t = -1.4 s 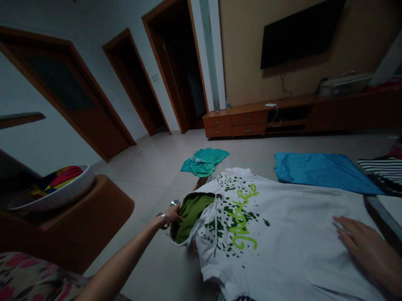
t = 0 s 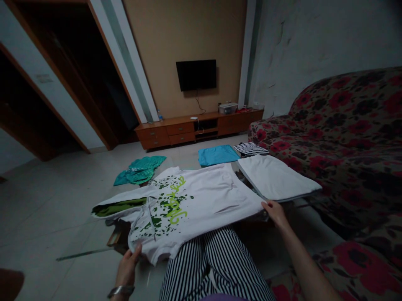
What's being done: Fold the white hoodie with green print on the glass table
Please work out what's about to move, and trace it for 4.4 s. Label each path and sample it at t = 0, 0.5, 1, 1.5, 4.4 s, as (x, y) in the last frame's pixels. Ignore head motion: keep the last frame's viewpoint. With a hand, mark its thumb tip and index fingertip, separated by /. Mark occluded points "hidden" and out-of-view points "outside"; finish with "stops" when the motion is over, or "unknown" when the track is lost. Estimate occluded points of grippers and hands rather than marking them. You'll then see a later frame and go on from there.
white hoodie with green print: (188, 207) (195, 213) (190, 203) (184, 205) (184, 200)
left hand: (143, 243)/(143, 243) (147, 257)/(141, 262) (140, 267)/(146, 262) (175, 242)/(182, 235) (122, 224)/(127, 219)
right hand: (261, 202)/(262, 206) (264, 210)/(264, 206) (163, 208)/(154, 208) (171, 193)/(169, 197) (132, 184)/(131, 185)

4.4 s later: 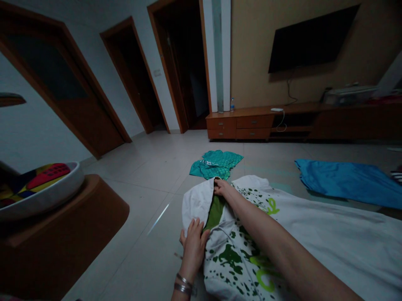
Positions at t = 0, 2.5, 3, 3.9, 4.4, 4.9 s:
white hoodie with green print: (295, 247) (286, 234) (292, 248) (306, 272) (301, 265) (306, 277)
left hand: (202, 231)/(205, 224) (249, 169)/(247, 167) (245, 180)/(246, 173) (227, 286)/(220, 284) (225, 288)/(219, 281) outside
right hand: (210, 179)/(210, 179) (273, 179)/(274, 179) (273, 192)/(270, 190) outside outside outside

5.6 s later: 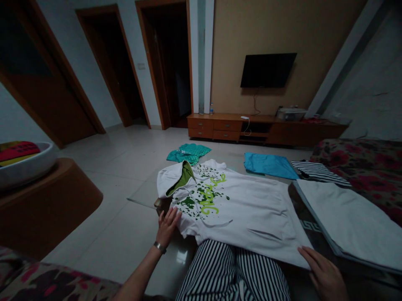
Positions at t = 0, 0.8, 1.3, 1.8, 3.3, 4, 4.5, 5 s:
white hoodie with green print: (225, 209) (230, 207) (234, 185) (238, 192) (223, 183) (228, 184) (225, 187) (224, 186)
right hand: (314, 271)/(299, 250) (340, 238)/(329, 236) (305, 184)/(305, 189) (292, 191)/(289, 190) (183, 164)/(183, 165) (197, 173)/(194, 171) (215, 169)/(215, 168) (219, 165)/(218, 165)

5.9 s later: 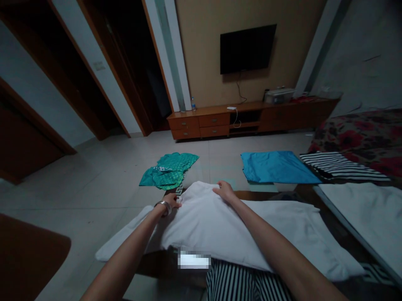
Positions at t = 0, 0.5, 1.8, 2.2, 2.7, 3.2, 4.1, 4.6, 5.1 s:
white hoodie with green print: (221, 226) (221, 229) (228, 227) (231, 219) (230, 215) (232, 214) (226, 211) (248, 234) (254, 250)
left hand: (180, 204)/(178, 200) (198, 190)/(197, 187) (204, 179)/(199, 179) (202, 179)/(197, 181) (199, 179)/(196, 180) (211, 185)/(209, 178) (257, 208)/(253, 198) (246, 250)/(241, 234) (142, 257)/(137, 248)
right hand: (215, 190)/(216, 187) (219, 194)/(215, 197) (223, 193)/(218, 192) (293, 199)/(290, 196) (307, 196)/(305, 196) (304, 199)/(301, 193) (271, 204)/(267, 195) unknown

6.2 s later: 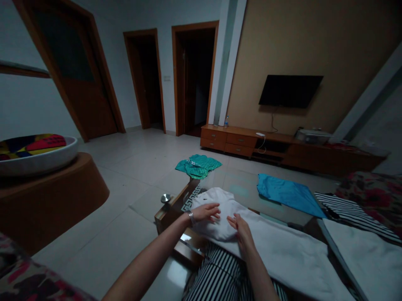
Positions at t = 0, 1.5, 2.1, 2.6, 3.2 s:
white hoodie with green print: (261, 238) (248, 237) (257, 236) stops
left hand: (218, 210)/(222, 206) (222, 223)/(222, 212) (211, 216)/(216, 208) (217, 218)/(222, 211) (219, 202)/(220, 199)
right hand: (236, 213)/(229, 211) (215, 189)/(216, 187) (223, 216)/(220, 213) (233, 211)/(230, 208) (237, 211)/(233, 207)

